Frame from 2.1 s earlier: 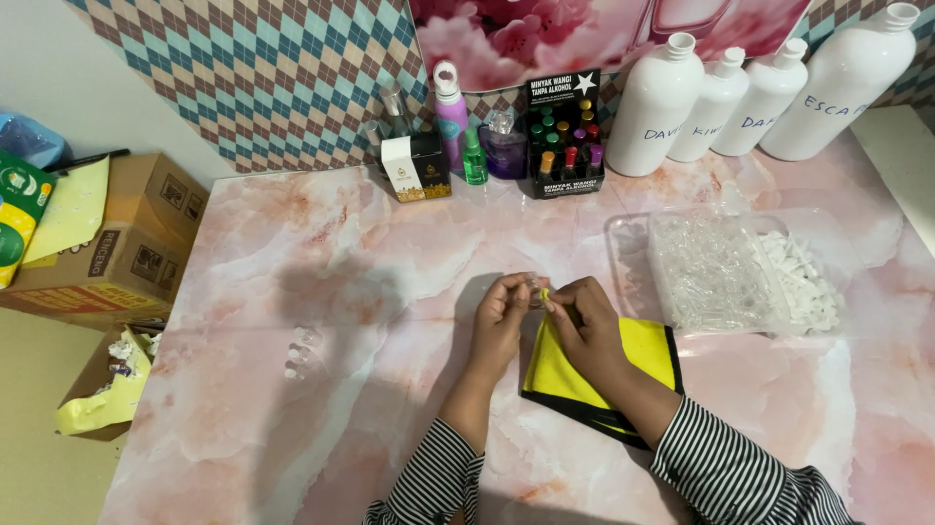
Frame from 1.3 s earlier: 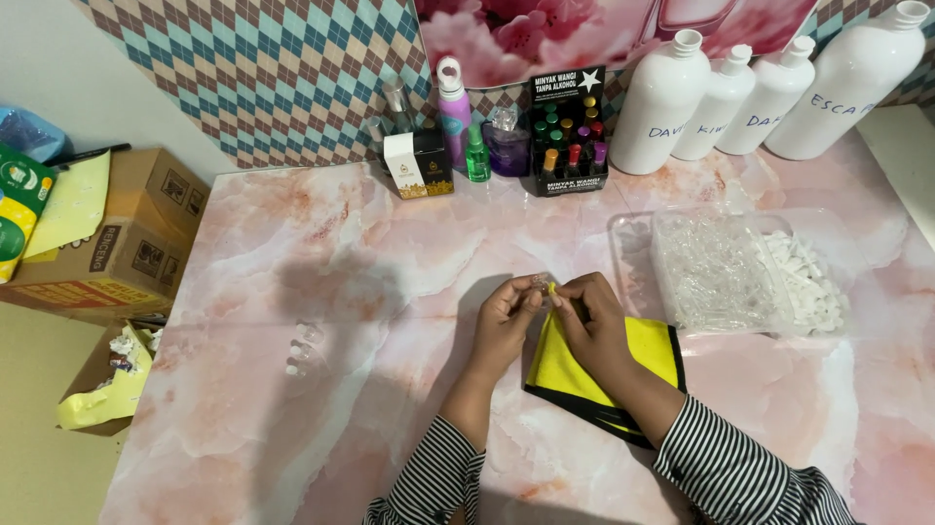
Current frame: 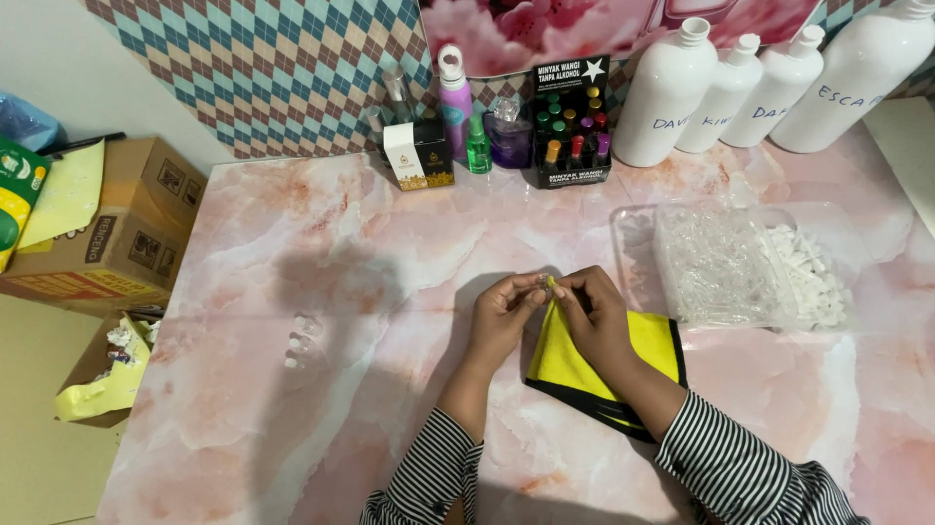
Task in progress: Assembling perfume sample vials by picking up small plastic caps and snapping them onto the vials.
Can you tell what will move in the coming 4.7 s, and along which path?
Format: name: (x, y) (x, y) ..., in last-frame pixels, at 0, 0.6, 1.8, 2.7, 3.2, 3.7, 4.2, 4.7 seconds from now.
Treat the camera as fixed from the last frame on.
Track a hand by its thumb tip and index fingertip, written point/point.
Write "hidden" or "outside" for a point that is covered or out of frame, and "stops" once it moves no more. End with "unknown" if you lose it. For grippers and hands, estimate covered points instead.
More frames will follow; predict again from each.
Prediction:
left hand: (546, 289)/(545, 274) (529, 279)/(529, 264) (543, 288)/(542, 271) (517, 272)/(527, 264) (546, 287)/(547, 279) (536, 280)/(539, 268) (514, 268)/(527, 258) (547, 290)/(551, 276)
right hand: (557, 288)/(559, 287) (531, 314)/(534, 314) (551, 296)/(551, 293) (536, 307)/(543, 304) (554, 296)/(553, 292) (550, 296)/(553, 295) (552, 293)/(553, 292) (557, 290)/(555, 288)

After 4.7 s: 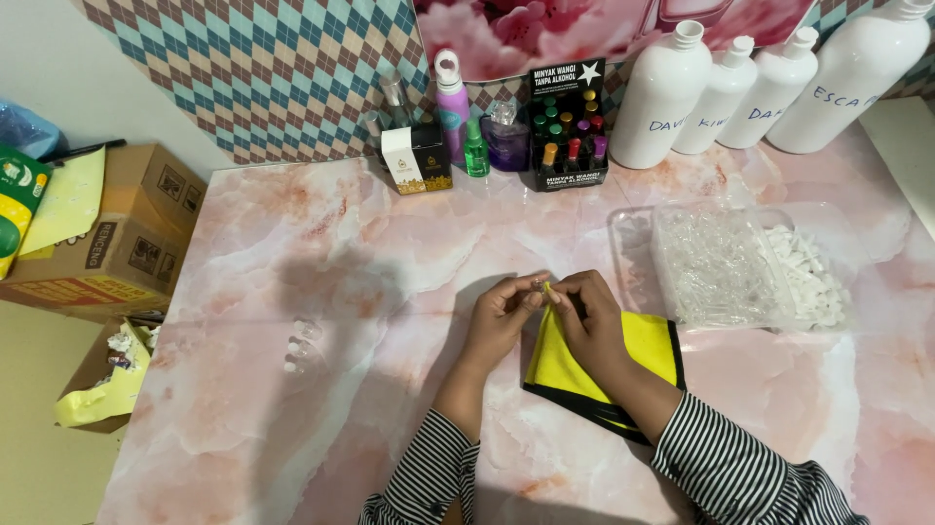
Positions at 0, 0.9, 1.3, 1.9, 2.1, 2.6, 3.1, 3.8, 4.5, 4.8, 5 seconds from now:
left hand: (545, 293)/(548, 278) (525, 280)/(532, 282) (525, 279)/(532, 282) (528, 281)/(538, 266) (540, 288)/(540, 268) (533, 286)/(533, 267) (526, 280)/(526, 259) (548, 294)/(547, 274) (518, 275)/(524, 261) (534, 280)/(538, 267) (546, 292)/(546, 275)
right hand: (555, 292)/(553, 290) (550, 298)/(550, 297) (538, 306)/(538, 304) (551, 296)/(551, 295) (547, 299)/(547, 297) (548, 297)/(549, 297) (532, 311)/(531, 309) (554, 293)/(552, 293) (534, 309)/(537, 307) (549, 296)/(552, 296) (553, 295)/(553, 294)

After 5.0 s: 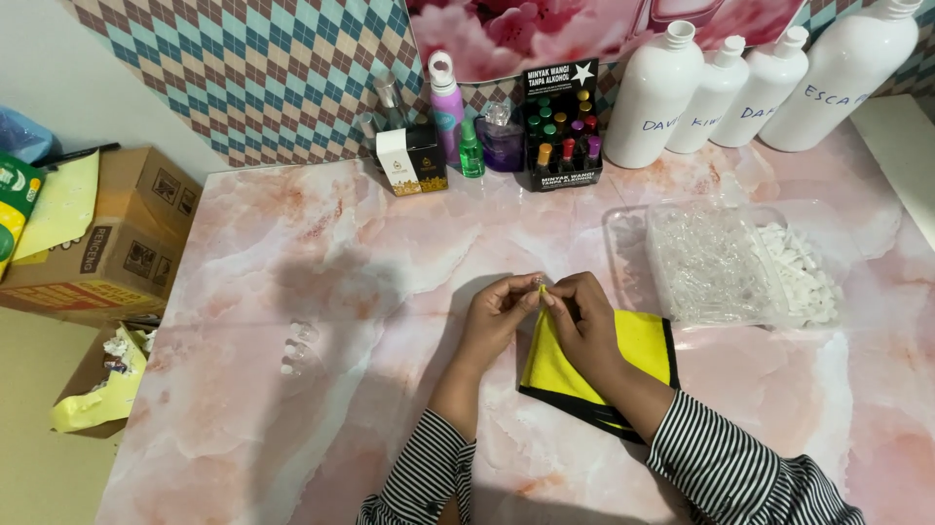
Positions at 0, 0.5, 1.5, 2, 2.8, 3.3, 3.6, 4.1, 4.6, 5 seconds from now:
small clear sample vial: (538, 284) (527, 282) (531, 283) (519, 278) (534, 284) (520, 278) (535, 287) (521, 281) (531, 289) (535, 288)
left hand: (542, 291)/(542, 274) (522, 281)/(528, 267) (532, 284)/(534, 269) (505, 273)/(521, 261) (535, 289)/(537, 276) (512, 275)/(519, 270) (538, 285)/(541, 281) (519, 272)/(528, 268) (531, 280)/(531, 278) (527, 279)/(533, 276)
right hand: (549, 294)/(549, 293) (538, 300)/(543, 298) (545, 296)/(548, 293) (545, 294)/(548, 293) (552, 291)/(551, 293) (534, 303)/(536, 301) (553, 291)/(553, 288) (524, 312)/(529, 312) (535, 305)/(546, 306) (552, 289)/(562, 291)

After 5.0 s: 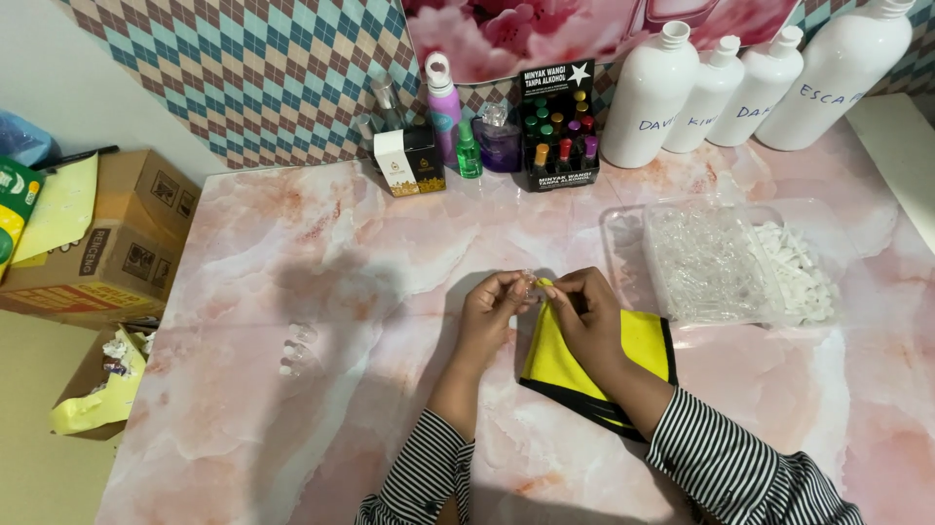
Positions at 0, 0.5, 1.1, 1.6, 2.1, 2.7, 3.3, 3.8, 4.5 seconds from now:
left hand: (523, 279)/(530, 275) (544, 300)/(539, 284) (515, 277)/(520, 263) (542, 294)/(540, 279) (526, 282)/(529, 268) (534, 290)/(541, 270) (544, 301)/(541, 278) (537, 292)/(535, 271) (528, 283)/(539, 275)
right hand: (549, 289)/(558, 290) (551, 285)/(551, 281) (538, 298)/(540, 293) (548, 292)/(547, 289) (525, 309)/(529, 304) (544, 293)/(549, 291) (555, 286)/(555, 282) (547, 291)/(547, 288) (543, 295)/(543, 293)

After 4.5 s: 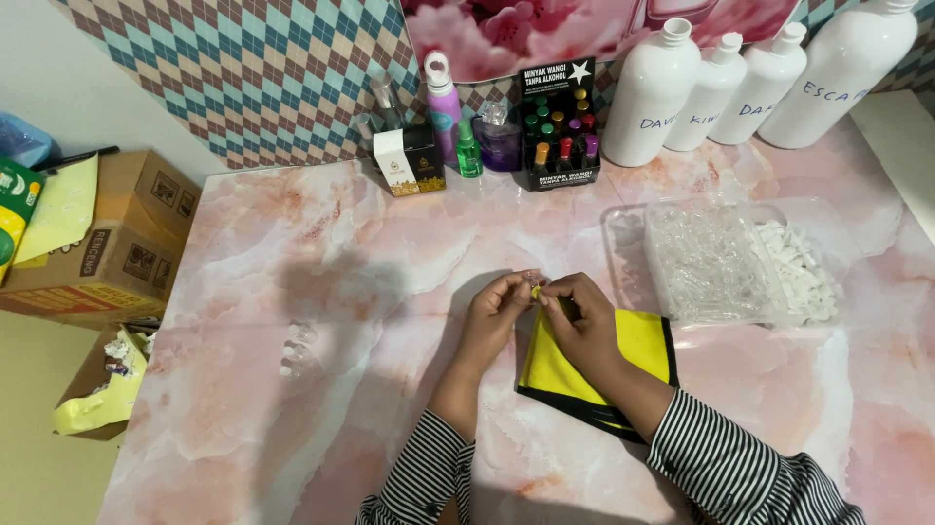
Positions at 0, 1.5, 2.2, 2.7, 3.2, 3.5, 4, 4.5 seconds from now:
left hand: (528, 284)/(539, 275) (520, 283)/(529, 267) (532, 287)/(542, 273) (541, 295)/(537, 276) (526, 284)/(524, 264) (521, 281)/(517, 262) (542, 297)/(541, 280) (528, 284)/(527, 265)
right hand: (543, 295)/(543, 294) (550, 289)/(577, 292) (546, 292)/(575, 297) (551, 285)/(576, 290) (539, 297)/(561, 299) (548, 290)/(573, 294) (554, 286)/(578, 296) (540, 293)/(561, 292)

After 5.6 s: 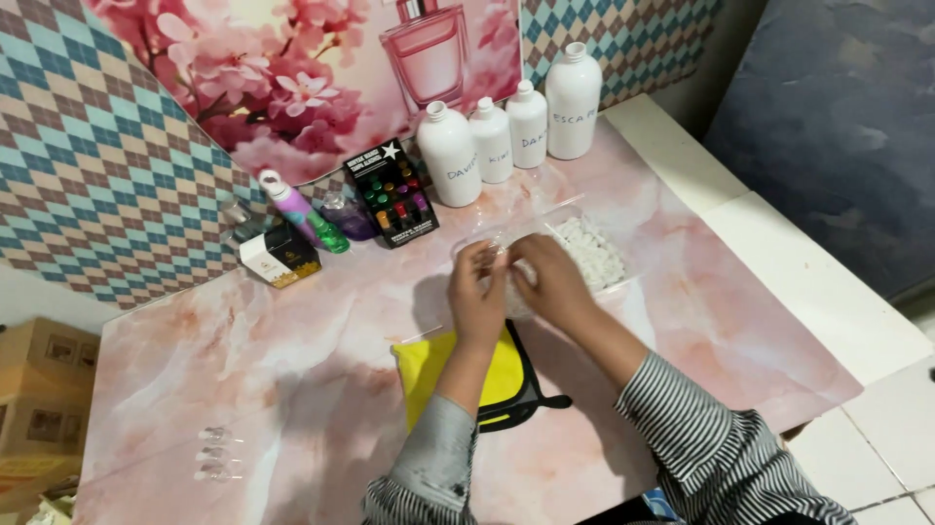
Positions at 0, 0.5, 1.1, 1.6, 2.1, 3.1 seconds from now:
small clear sample vial: (495, 248) (574, 249) (528, 244) (415, 329) (408, 322) (397, 325)
small white plastic cap: hidden (581, 244) (538, 237) (431, 289) (428, 300) (400, 314)
left hand: (503, 256)/(491, 243) (576, 255)/(579, 241) (533, 249)/(530, 230) (419, 328)/(413, 313) (417, 330)/(406, 318) (406, 329)/(398, 321)
right hand: (512, 272)/(510, 265) (588, 271)/(580, 257) (549, 241)/(542, 232) (428, 289)/(435, 275) (426, 298)/(433, 290) (400, 306)/(404, 325)

